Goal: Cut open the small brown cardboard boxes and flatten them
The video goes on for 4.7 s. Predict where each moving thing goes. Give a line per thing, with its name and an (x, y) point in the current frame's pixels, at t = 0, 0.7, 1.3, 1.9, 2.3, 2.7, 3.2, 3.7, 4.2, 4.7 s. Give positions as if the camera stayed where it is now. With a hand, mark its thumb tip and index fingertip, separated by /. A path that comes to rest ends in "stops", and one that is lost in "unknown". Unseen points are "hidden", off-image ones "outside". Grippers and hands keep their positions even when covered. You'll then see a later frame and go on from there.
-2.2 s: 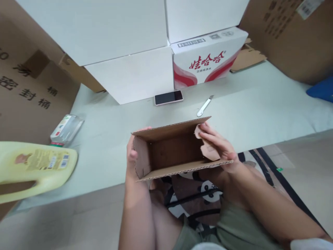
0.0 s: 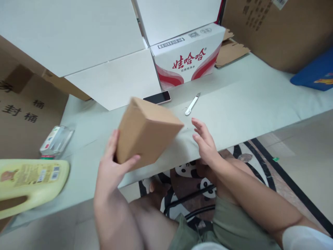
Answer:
small brown cardboard box: (146, 132) (171, 126) (160, 131) (159, 132) (160, 130) (157, 131) (159, 131) stops
white utility knife: (193, 104) (193, 104) (193, 104) (193, 109) (196, 115) (180, 136) (175, 137) (173, 142) (173, 145) (205, 113)
left hand: (140, 154)/(126, 134) (163, 140)/(165, 138) (150, 150)/(156, 137) (150, 151)/(155, 138) (152, 150)/(158, 136) stops
right hand: (192, 136)/(188, 122) (195, 146)/(186, 130) (182, 120)/(184, 112) (190, 122)/(193, 120) (208, 120)/(199, 118) (193, 144)/(180, 141) (186, 145)/(174, 143) (185, 153)/(173, 150) (187, 160)/(174, 155) (211, 137)/(203, 127)

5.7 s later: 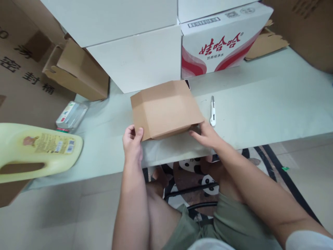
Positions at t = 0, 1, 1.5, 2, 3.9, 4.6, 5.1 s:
small brown cardboard box: (166, 111) (179, 138) (173, 140) (177, 124) (267, 41) stops
small brown cardboard box: (78, 71) (78, 71) (78, 71) (78, 71) (78, 71) (78, 71) (72, 84)
white utility knife: (213, 112) (213, 112) (213, 112) (213, 112) (213, 112) (199, 113) (48, 91)

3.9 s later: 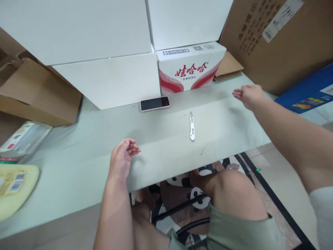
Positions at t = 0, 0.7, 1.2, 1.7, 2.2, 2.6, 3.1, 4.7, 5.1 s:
small brown cardboard box: (39, 94) (39, 94) (40, 101) (61, 103) (154, 148) (160, 140) (169, 136) (189, 137) (180, 152)
white utility knife: (192, 127) (180, 130) outside outside (187, 168) (205, 150) (220, 137) (253, 148) (232, 154)
left hand: (130, 140)/(133, 143) (103, 154)/(112, 154) (62, 166)/(80, 164) (41, 181)/(51, 181) (72, 179)/(94, 151) (105, 154)/(130, 142) (142, 143)/(128, 131) unknown

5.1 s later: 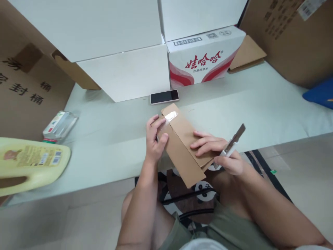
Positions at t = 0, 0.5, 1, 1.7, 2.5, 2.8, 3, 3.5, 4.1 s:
small brown cardboard box: (185, 144) (193, 147) (190, 148) (190, 148) (190, 147) (190, 147) (190, 146) (190, 145) (170, 130)
white utility knife: (231, 146) (229, 126) (193, 129) (203, 137) (213, 147) (206, 141) (197, 141) (231, 146) (214, 108)
left hand: (164, 135)/(163, 121) (171, 135)/(170, 124) (172, 136)/(171, 124) (172, 138)/(170, 128) (172, 138)/(170, 127) (172, 137)/(169, 127) (172, 137)/(169, 127) (169, 137)/(168, 127) (134, 129)/(140, 123)
right hand: (212, 159)/(197, 154) (230, 132)/(236, 121) (191, 136)/(184, 132) (187, 139)/(184, 132) (199, 142)/(190, 141) (194, 139)/(186, 131) (186, 140)/(178, 131) (227, 141)/(212, 132) (206, 129)/(200, 122)

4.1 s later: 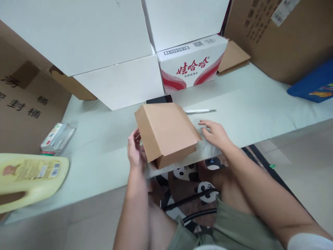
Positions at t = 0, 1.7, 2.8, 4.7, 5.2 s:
small brown cardboard box: (166, 133) (169, 140) (174, 136) (167, 138) (191, 163)
right hand: (202, 129)/(195, 124) (211, 123)/(205, 123) (210, 117)/(211, 124) (206, 123)/(204, 116) (201, 131)/(204, 131)

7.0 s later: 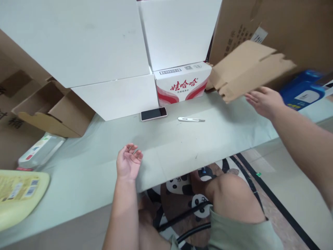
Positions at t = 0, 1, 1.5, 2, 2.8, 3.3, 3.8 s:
small brown cardboard box: (55, 111) (55, 111) (61, 117) (93, 130) (149, 151) (155, 152) (153, 157)
white utility knife: (191, 119) (158, 133) (37, 119) (81, 130) (170, 152) (217, 138) (185, 159)
left hand: (127, 146)/(130, 146) (90, 163)/(97, 162) (64, 177)/(71, 175) (45, 190)/(54, 188) (112, 157)/(121, 153) (121, 156)/(111, 149) (126, 157)/(122, 146)

